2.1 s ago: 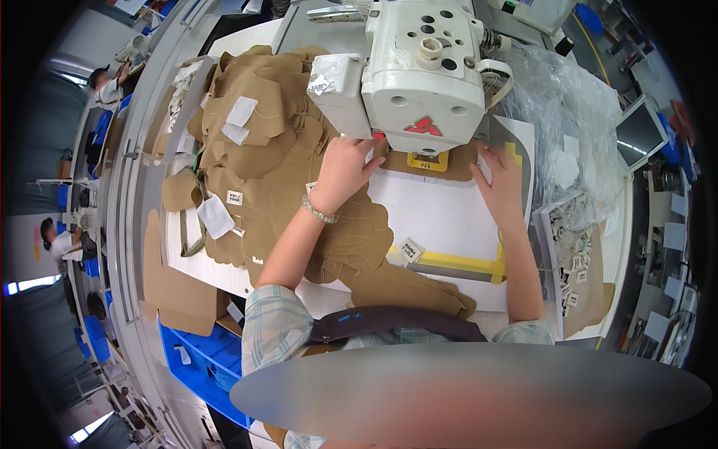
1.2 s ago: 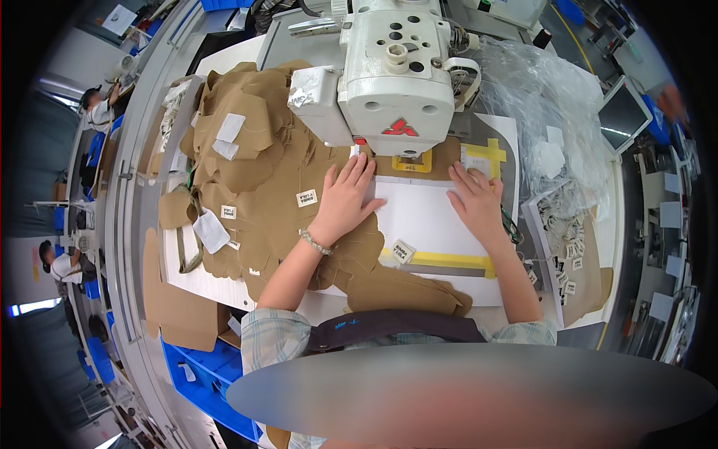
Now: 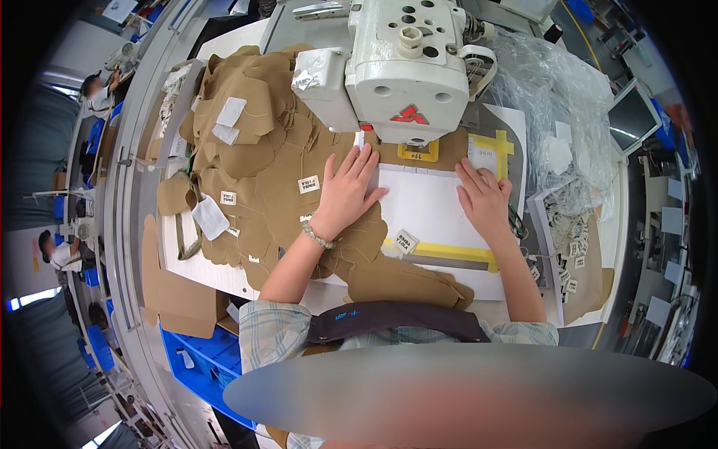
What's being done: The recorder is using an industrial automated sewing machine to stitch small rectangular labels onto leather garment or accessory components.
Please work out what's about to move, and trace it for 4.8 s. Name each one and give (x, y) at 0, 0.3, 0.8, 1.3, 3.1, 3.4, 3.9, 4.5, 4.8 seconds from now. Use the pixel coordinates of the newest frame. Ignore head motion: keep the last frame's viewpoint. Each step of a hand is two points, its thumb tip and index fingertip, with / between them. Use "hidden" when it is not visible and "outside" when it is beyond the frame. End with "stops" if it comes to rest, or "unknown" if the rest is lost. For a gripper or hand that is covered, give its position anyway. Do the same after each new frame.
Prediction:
small white printed label: hidden hidden hidden hidden (435, 165) (423, 153) (422, 149) hidden hidden
right hand: (461, 190)/(460, 168) (461, 190)/(461, 168) (453, 201)/(452, 178) (438, 224)/(438, 203) (441, 167)/(439, 163) (427, 148)/(426, 141) (421, 138)/(423, 128) (428, 151)/(425, 144) (433, 166)/(422, 156)

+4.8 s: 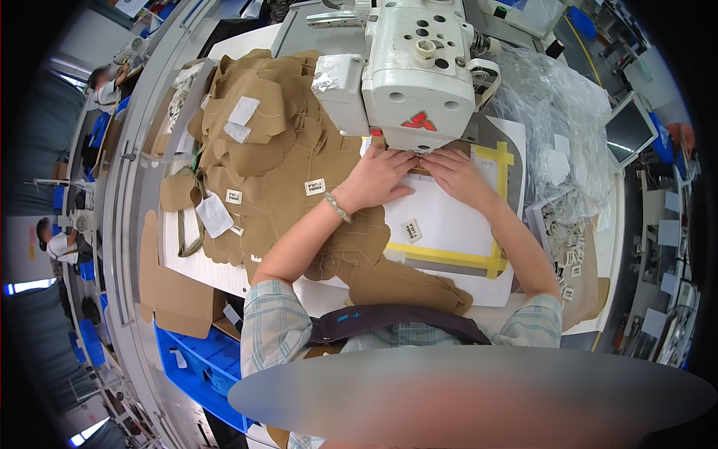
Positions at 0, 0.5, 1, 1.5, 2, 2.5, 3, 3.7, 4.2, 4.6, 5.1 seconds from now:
left hand: (408, 191)/(414, 160) (392, 193)/(399, 161) (393, 191)/(400, 160) (394, 191)/(399, 161) (392, 183)/(397, 154) (386, 183)/(390, 153) (389, 187)/(394, 157) (398, 180)/(410, 160) (390, 177)/(400, 160) (398, 177)/(407, 161) (396, 178)/(407, 162)
right hand: (435, 175)/(424, 164) (439, 175)/(424, 161) (438, 174)/(421, 160) (437, 174)/(420, 162) (437, 169)/(422, 155) (437, 168)/(423, 153) (436, 186)/(423, 174) (428, 183)/(423, 171) (428, 183)/(423, 173) (430, 183)/(424, 175) (433, 185)/(429, 178)

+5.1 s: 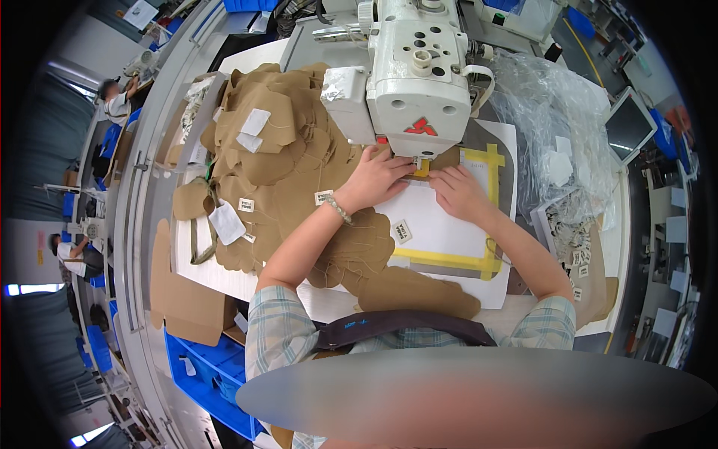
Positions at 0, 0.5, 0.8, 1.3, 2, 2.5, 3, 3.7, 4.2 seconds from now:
tan rounded leather panel: (422, 166) (422, 166) (422, 166) (422, 166) (429, 165) (424, 174) (424, 193) (426, 194) (380, 180)
small white printed label: (417, 164) (417, 164) (417, 164) (417, 164) (417, 164) (424, 176) (426, 195) (427, 197) (380, 183)
green-handled thread snips: hidden hidden (510, 222) (510, 222) (510, 222) (510, 222) (510, 222) (511, 230) (480, 208)
left hand: (404, 185)/(413, 170) (400, 174)/(410, 159) (399, 175)/(409, 160) (331, 261)/(310, 271) (391, 168)/(385, 157) (390, 185)/(377, 185) (384, 203)/(371, 184) (391, 213)/(373, 209) (352, 189)/(347, 192)
right hand: (440, 192)/(435, 185) (441, 193)/(440, 191) (436, 206)/(436, 204) (515, 264)/(511, 261) (469, 183)/(465, 173) (465, 186)/(463, 185) (471, 222)/(474, 205) (514, 248)/(522, 241) (491, 214)/(501, 216)

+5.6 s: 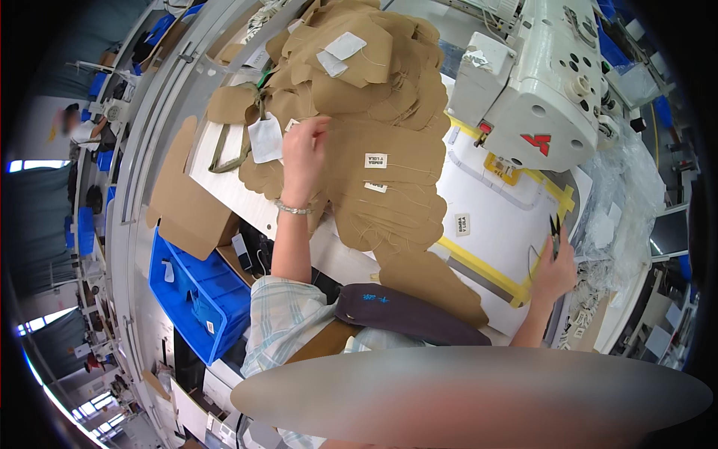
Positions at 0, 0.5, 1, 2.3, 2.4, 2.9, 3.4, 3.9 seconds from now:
tan rounded leather panel: (378, 156) (379, 155) (382, 154) (426, 223) (428, 222) (432, 208) (416, 187) (413, 205)
small white printed label: (376, 161) (377, 161) (378, 157) hidden hidden hidden (413, 204) (411, 212)
green-handled thread snips: (555, 236) (550, 251) (543, 265) stops
left hand: (324, 132)/(326, 118) (341, 149)/(328, 130) (359, 149)/(358, 143) (418, 232)/(441, 235) (415, 235)/(435, 235) (424, 234)/(440, 230) (400, 186)/(402, 173) (397, 202)/(392, 183)
right hand: (547, 238)/(560, 225) (552, 263)/(561, 251) (509, 241)/(522, 218) (441, 216)/(440, 202) (442, 216)/(441, 202) (446, 213)/(446, 196) (442, 239)/(444, 204) (453, 231)/(450, 222)

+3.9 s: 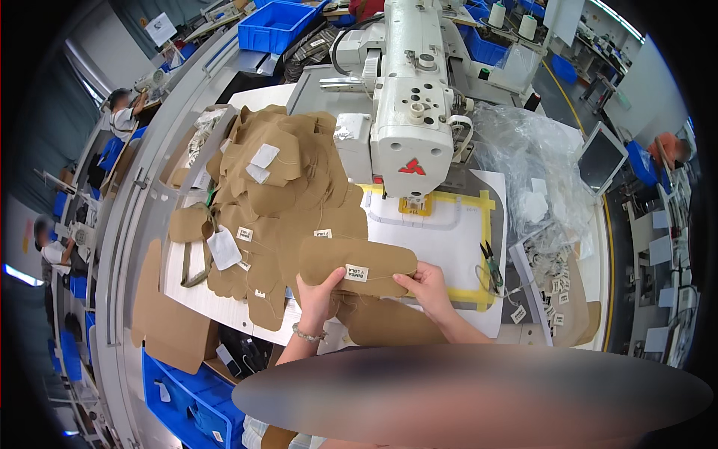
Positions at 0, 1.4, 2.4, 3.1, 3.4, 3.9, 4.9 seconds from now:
tan rounded leather panel: (357, 267) (312, 238) (305, 237) stops
small white printed label: (356, 273) (307, 244) (305, 249) (305, 249) (305, 249) (305, 249) hidden
translucent white backing patch: hidden hidden hidden (423, 247) (423, 235) (422, 224) (414, 232)
left hand: (341, 268)/(333, 255) (280, 227)/(275, 235) (389, 303)/(393, 293) (421, 255)/(423, 247) (418, 240)/(419, 234) (402, 233)/(413, 225) (394, 232)/(402, 228)
right hand: (396, 274)/(392, 268) (440, 298)/(443, 272) (430, 330)/(433, 311) (427, 253)/(433, 226) (426, 238)/(424, 222) (426, 227)/(428, 216) (425, 239)/(425, 233)

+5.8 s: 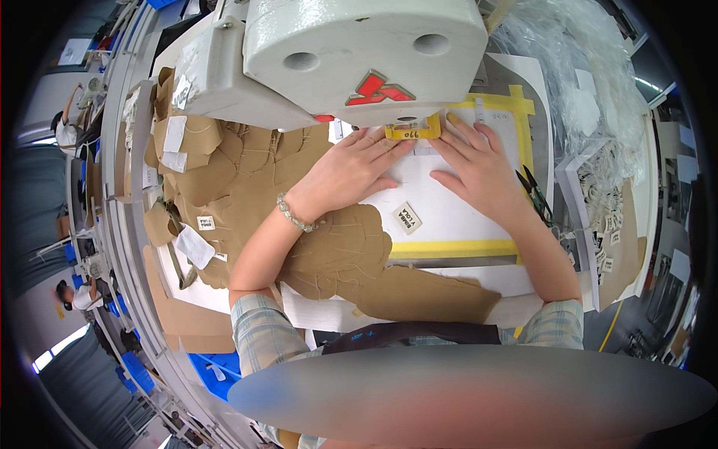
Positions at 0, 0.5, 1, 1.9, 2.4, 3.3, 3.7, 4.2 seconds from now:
translucent white backing patch: (420, 146) (417, 146) (418, 146) (416, 146) (418, 143) (411, 120) stops
tan rounded leather panel: (424, 296) (424, 296) (424, 296) (424, 296) (424, 296) (439, 303) (432, 307) (447, 293)
left hand: (393, 183)/(410, 141) (389, 181)/(407, 139) (391, 182)/(410, 141) (394, 180)/(411, 143) (391, 178)/(409, 142) (408, 289)/(410, 283) (400, 295)/(406, 272) (398, 290)/(413, 282)
right hand: (436, 174)/(435, 139) (429, 181)/(434, 141) (431, 179)/(439, 139) (433, 178)/(425, 143) (440, 182)/(433, 141) (464, 306)/(460, 284) (471, 297)/(478, 287) (491, 280)/(497, 258)

